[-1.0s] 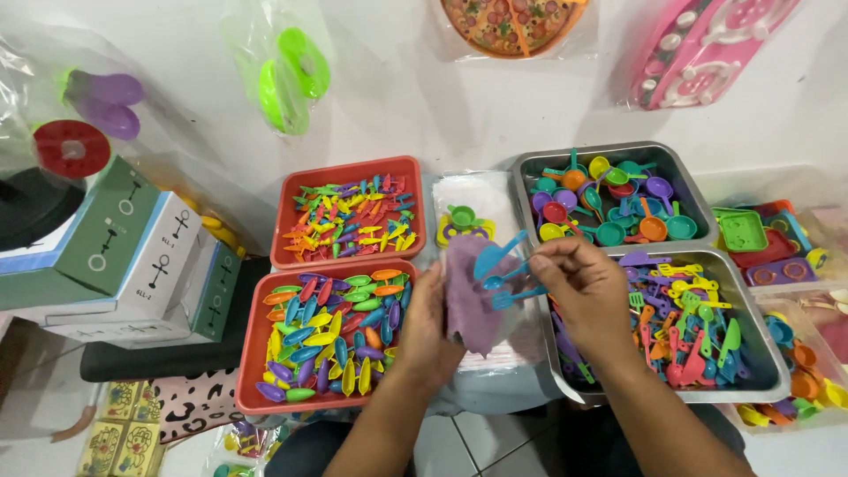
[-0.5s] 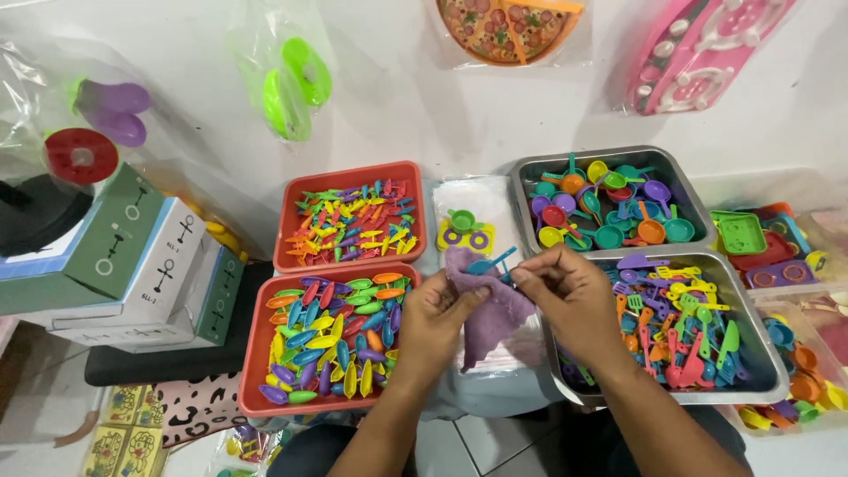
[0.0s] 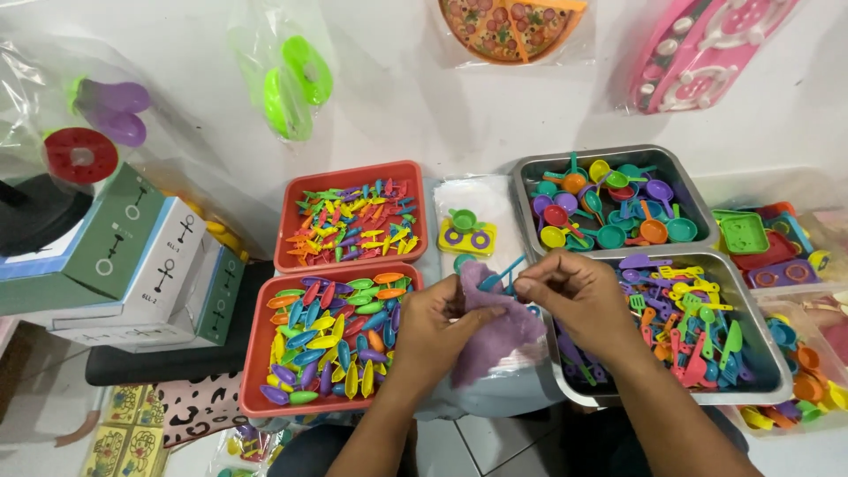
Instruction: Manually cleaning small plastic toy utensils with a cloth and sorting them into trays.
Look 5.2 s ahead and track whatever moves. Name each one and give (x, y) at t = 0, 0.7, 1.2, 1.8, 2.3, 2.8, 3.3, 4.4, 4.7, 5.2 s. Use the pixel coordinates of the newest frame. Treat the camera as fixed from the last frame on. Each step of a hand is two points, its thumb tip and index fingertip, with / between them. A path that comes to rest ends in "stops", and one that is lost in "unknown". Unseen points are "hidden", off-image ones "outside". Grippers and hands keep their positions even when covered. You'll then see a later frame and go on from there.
purple cloth: (492, 326) (490, 322) (486, 310) (481, 311) (471, 294) (450, 293) (475, 301) (491, 318) (491, 320) (505, 328)
blue toy cutlery set (knife, spoon, fork): (505, 282) (494, 287) (507, 265) (496, 259) (504, 259) (508, 248) (501, 250) (524, 314) (523, 321) (533, 303)
left hand: (506, 311)/(492, 307) (497, 302)/(487, 317) (487, 295)/(486, 295) (488, 294)/(478, 284) (452, 269)/(459, 260) (422, 277)/(425, 249) (456, 287)/(473, 266) (483, 291)/(493, 314) (484, 285)/(504, 310) (497, 314)/(511, 291)
right hand: (520, 286)/(520, 278) (510, 296)/(509, 294) (535, 265)/(527, 269) (517, 290)/(516, 275) (532, 273)/(529, 264) (525, 279)/(545, 219) (508, 295)/(530, 230) (521, 287)/(523, 286) (516, 282)/(517, 278) (523, 275)/(525, 269)

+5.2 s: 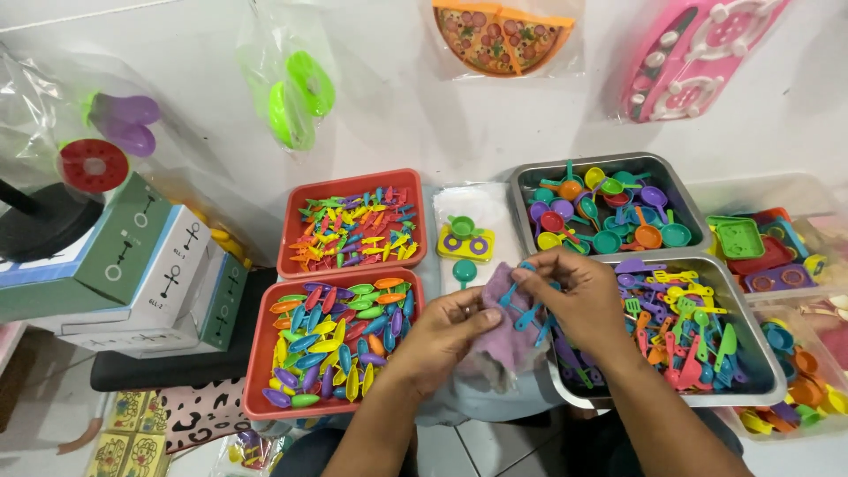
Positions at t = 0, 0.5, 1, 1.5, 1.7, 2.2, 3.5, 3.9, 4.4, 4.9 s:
purple cloth: (504, 331) (501, 328) (501, 347) (491, 323) (508, 332) (493, 334) (488, 316) (485, 324) (439, 295) (464, 296)
blue toy cutlery set (knife, spoon, fork): (530, 306) (526, 308) (522, 304) (530, 296) (530, 294) (510, 283) (532, 254) (525, 254) (481, 296) hidden
left hand: (495, 317)/(509, 294) (489, 322)/(510, 290) (500, 313)/(501, 309) (478, 287)/(489, 291) (503, 304)/(507, 295) (501, 299)/(495, 298) (474, 277)/(484, 280) (477, 285)/(476, 299) (410, 262)/(434, 253) (429, 278)/(461, 262)
right hand: (521, 279)/(522, 273) (516, 285)/(517, 280) (512, 299)/(511, 298) (538, 264)/(540, 268) (540, 261)/(541, 264) (519, 282)/(520, 270) (553, 252)/(551, 242) (544, 253)/(546, 245) (506, 272)/(507, 250) (487, 300)/(478, 286)

